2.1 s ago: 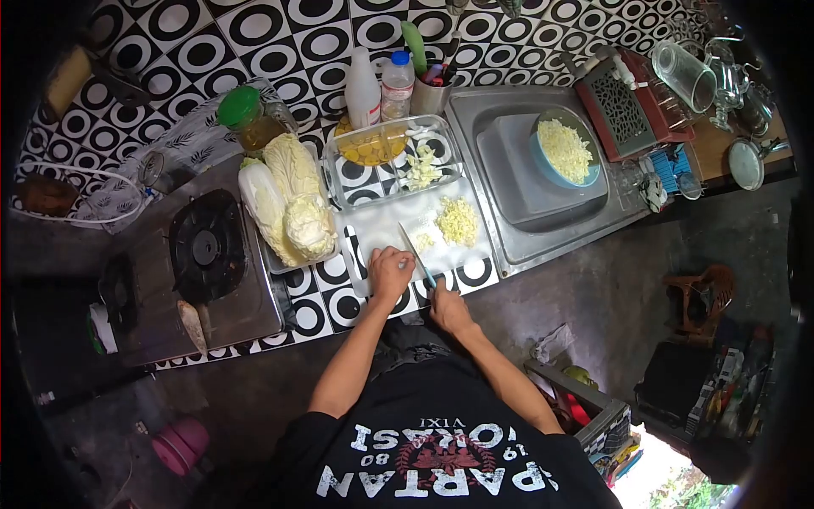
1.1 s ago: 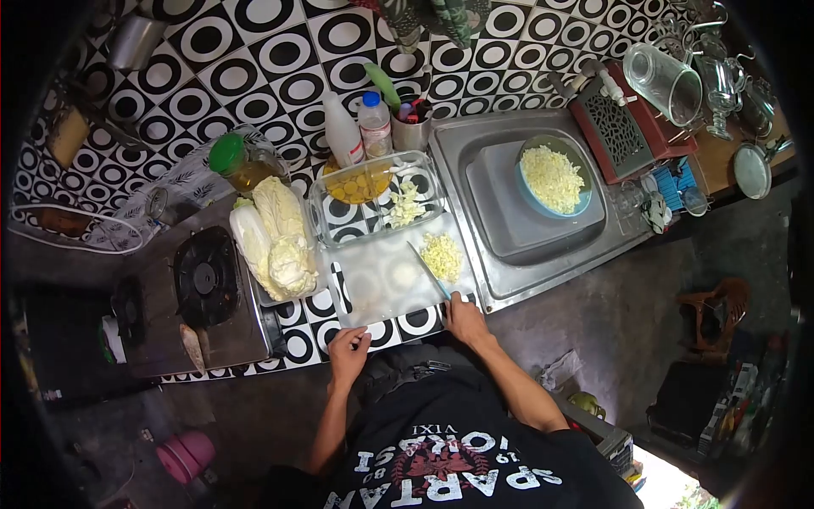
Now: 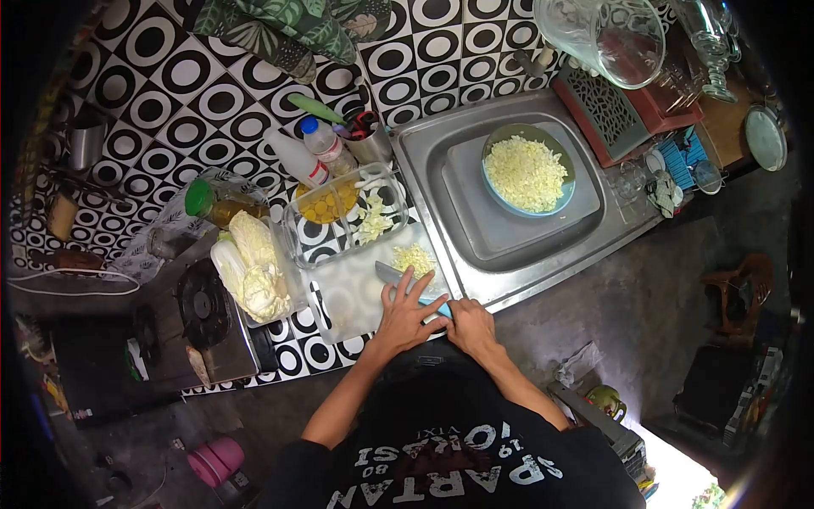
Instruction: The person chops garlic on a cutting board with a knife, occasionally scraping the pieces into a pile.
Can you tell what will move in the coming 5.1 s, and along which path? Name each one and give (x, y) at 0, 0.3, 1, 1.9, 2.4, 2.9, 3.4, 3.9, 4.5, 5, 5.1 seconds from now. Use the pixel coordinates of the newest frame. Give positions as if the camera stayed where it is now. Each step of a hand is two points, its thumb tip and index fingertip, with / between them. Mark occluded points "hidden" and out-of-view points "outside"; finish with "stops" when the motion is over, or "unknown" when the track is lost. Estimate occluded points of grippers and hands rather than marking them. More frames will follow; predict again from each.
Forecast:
knife with light blue handle: (421, 293) (448, 294) (436, 280) (435, 287) (445, 283) (453, 303) (436, 309) (415, 318) (405, 303) (400, 313) (399, 314)
peeled garlic clove: hidden hidden hidden hidden hidden hidden hidden hidden (322, 242) (369, 297) (367, 296)
left hand: (446, 322)/(446, 300) (430, 298)/(429, 280) (433, 312)/(427, 282) (345, 280)/(394, 269) (371, 257)/(380, 254) (378, 229)/(375, 226) (335, 238)/(331, 231) (320, 242)/(318, 241) (325, 244)/(325, 236) (375, 303)/(370, 292) (374, 299)/(368, 289)
right hand: (449, 319)/(451, 308) (475, 318)/(476, 310) (449, 296)/(443, 306) (457, 309)/(460, 306) (462, 309)/(463, 303) (461, 332)/(463, 327) (446, 340)/(450, 333) (428, 345)/(433, 337) (420, 327)/(425, 321) (419, 338)/(420, 328) (418, 338)/(418, 327)

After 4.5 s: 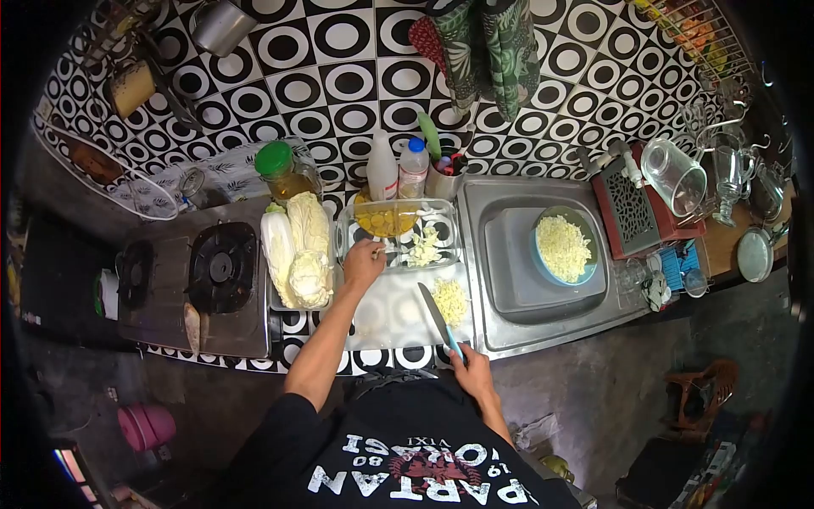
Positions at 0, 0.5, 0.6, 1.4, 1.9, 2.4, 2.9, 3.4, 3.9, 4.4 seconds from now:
knife with light blue handle: (444, 328) (434, 336) (432, 337) (425, 336) (427, 329) (423, 334) (419, 330) (409, 320) (415, 329) (417, 335)
peeled garlic clove: (379, 252) (404, 316) (403, 314) (402, 318) (400, 318) (397, 317) stops
left hand: (381, 254)/(383, 247) (408, 323)/(405, 311) (410, 319)/(406, 308) (407, 318)/(407, 316) (406, 318)/(406, 316) (406, 320)/(406, 316) (405, 321)/(404, 318) stops
right hand: (453, 352)/(455, 348) (447, 362)/(448, 354) (446, 362)/(446, 353) (441, 375)/(440, 349) (441, 363)/(441, 343) (440, 368)/(440, 349) (433, 361)/(433, 342) (426, 354)/(425, 335) (427, 364)/(428, 345) (427, 366)/(427, 350)

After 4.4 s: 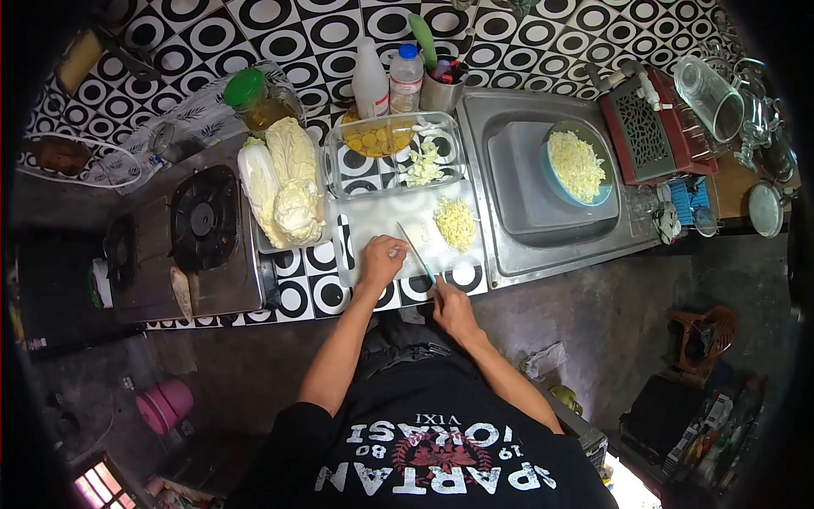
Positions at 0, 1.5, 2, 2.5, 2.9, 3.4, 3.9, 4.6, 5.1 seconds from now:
knife with light blue handle: (424, 262) (419, 258) (418, 258) (415, 253) (406, 245) (409, 255) (410, 256) (403, 248) (408, 256)
peeled garlic clove: (397, 251) (396, 252) (403, 245) (409, 238) stops
right hand: (437, 297)/(435, 279) (436, 293)/(434, 273) (436, 291)/(434, 274) (434, 287)/(432, 270) (426, 278)/(425, 260) (426, 287)/(426, 273) (428, 290)/(426, 275) (419, 283)/(419, 263) (424, 294)/(422, 272)

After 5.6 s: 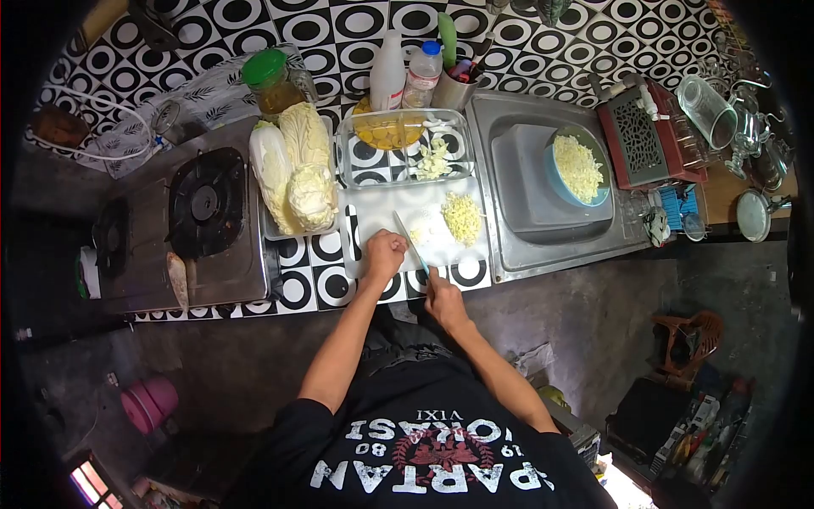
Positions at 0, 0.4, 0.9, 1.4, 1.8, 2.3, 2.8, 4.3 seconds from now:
knife with light blue handle: (416, 251) (414, 247) (413, 250) (461, 255) (457, 262) (461, 262) (453, 262) (447, 256)
left hand: (405, 245)/(404, 241) (404, 246)/(403, 242) (403, 245)/(402, 241) (416, 240)/(404, 229) (432, 240)/(422, 226) stops
right hand: (429, 292)/(430, 268) (427, 292)/(428, 267) (429, 289)/(429, 269) (473, 288)/(472, 271) (476, 292)/(471, 277) (474, 292)/(471, 278) (467, 293)/(467, 277) (462, 291)/(460, 271)

